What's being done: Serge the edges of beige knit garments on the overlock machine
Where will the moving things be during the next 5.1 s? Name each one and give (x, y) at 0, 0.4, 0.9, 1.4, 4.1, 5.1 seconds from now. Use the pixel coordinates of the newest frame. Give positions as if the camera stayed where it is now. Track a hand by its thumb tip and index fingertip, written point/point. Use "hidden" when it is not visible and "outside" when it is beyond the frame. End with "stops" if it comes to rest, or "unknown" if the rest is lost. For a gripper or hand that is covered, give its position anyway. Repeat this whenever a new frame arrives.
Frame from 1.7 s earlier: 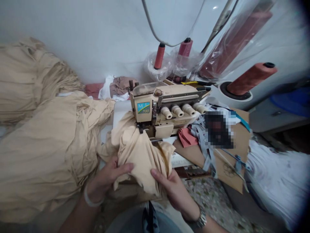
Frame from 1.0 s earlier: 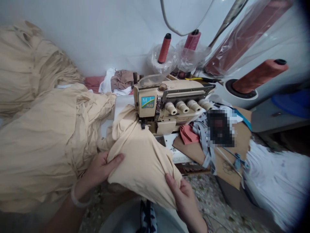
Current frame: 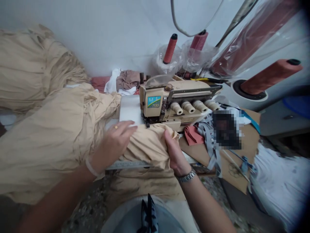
beige knit garment: (144, 145) (150, 144) (147, 139) (140, 129) (165, 197) hidden
beige fabric offcut: hidden hidden hidden hidden (170, 138) (145, 221)
left hand: (130, 135)/(135, 129) (138, 142)/(146, 133) (137, 139)/(148, 135) (137, 139)/(148, 135) (84, 196)/(82, 195) outside/(163, 205)
right hand: (159, 133)/(152, 130) (161, 128)/(159, 123) (166, 144)/(162, 136) (166, 139)/(163, 134) (274, 209)/(262, 222) outside

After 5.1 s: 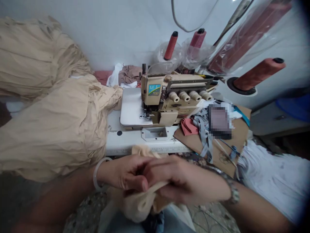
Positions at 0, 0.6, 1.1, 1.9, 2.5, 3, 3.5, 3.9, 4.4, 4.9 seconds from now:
beige fabric offcut: (143, 194) (150, 164) (144, 154) (144, 132) (133, 130) (143, 140) (140, 133) (139, 127) (127, 117) (135, 140)
left hand: (152, 186)/(159, 173) (147, 143)/(140, 151) (136, 135)/(133, 141) (132, 102)/(131, 102) (135, 115)/(140, 108) (140, 119)/(144, 111) (139, 112)/(143, 108) (142, 126)/(149, 123) (132, 114)/(136, 109) (132, 124)/(140, 119)
right hand: (156, 193)/(148, 195) (152, 147)/(149, 138) (157, 138)/(158, 141) (169, 117)/(168, 116) (137, 132)/(137, 135) (154, 135)/(153, 135) (153, 141)/(156, 145) (151, 138)/(153, 141) (154, 123)/(150, 131) (142, 139)/(142, 145)

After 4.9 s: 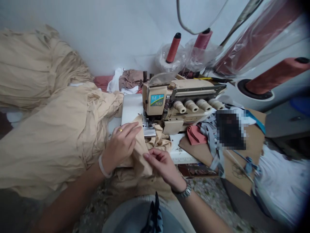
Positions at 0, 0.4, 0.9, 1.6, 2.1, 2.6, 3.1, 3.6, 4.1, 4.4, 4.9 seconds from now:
beige fabric offcut: (138, 149) (152, 152) (147, 143) (148, 152) (145, 145) (136, 127) (130, 119) (138, 143) (154, 149) (149, 142) (144, 141)
left hand: (134, 136)/(143, 129) (146, 133)/(147, 129) (138, 142)/(137, 141) (155, 172)/(151, 155) (142, 141)/(134, 131) (137, 110)/(133, 100) (137, 122)/(146, 123) (133, 133)/(142, 128) (146, 134)/(149, 123) (142, 120)/(144, 112) (143, 154)/(151, 158)
right hand: (145, 154)/(145, 160) (161, 150)/(161, 155) (158, 151)/(157, 155) (168, 154)/(169, 159) (160, 154)/(158, 161) (150, 146)/(154, 138) (151, 141)/(148, 138) (141, 152)/(140, 155) (164, 149)/(163, 154) (159, 146)/(159, 151) (156, 152)/(150, 145)

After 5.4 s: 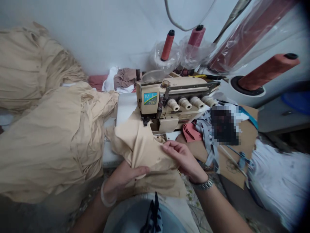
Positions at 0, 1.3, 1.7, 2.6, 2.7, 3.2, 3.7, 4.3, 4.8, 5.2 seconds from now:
beige fabric offcut: (140, 146) (137, 132) (137, 127) (133, 144) (134, 149) (141, 141) (143, 145) (134, 145) (136, 138) (133, 130)
left hand: (149, 166)/(146, 148) (130, 126)/(130, 119) (139, 136)/(147, 131) (128, 136)/(136, 129) (129, 136)/(138, 129) (139, 132)/(141, 121) (135, 144)/(134, 144) (135, 162)/(126, 150) (130, 131)/(123, 116) (130, 105)/(132, 104)
right hand: (163, 146)/(164, 151) (148, 147)/(146, 149) (149, 142)/(150, 145) (133, 151)/(134, 153) (138, 147)/(137, 150) (147, 145)/(149, 147) (149, 144)/(145, 144) (155, 147)/(160, 149) (157, 147)/(161, 151) (141, 148)/(147, 154)

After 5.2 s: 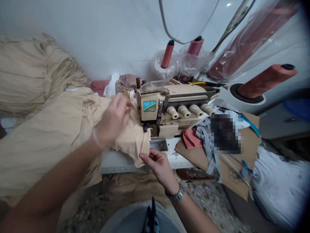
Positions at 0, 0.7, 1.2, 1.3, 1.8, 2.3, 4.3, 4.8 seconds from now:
beige knit garment: (141, 186) (141, 186) (141, 186) (141, 186) (141, 186) (141, 186) outside outside
beige fabric offcut: (133, 136) (127, 121) (126, 141) (128, 143) (142, 152) (145, 149) hidden hidden
left hand: (131, 111)/(132, 110) (133, 135)/(142, 139) (129, 144)/(133, 138) (131, 146)/(135, 139) (138, 144)/(142, 134) (143, 136)/(142, 124) (77, 195)/(86, 180) (68, 225)/(59, 228)
right hand: (140, 155)/(146, 160) (149, 148)/(142, 141) (132, 156)/(133, 155) (134, 155)/(136, 155) (149, 152)/(148, 155) (155, 151)/(154, 152) unknown

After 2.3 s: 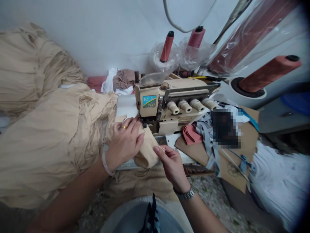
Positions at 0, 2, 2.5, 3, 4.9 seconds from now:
beige knit garment: (142, 184) outside outside (150, 209) (128, 211)
left hand: (143, 133)/(142, 121) (76, 194)/(85, 179) (69, 223)/(61, 226) (100, 209)/(99, 210) (28, 199)/(42, 174)

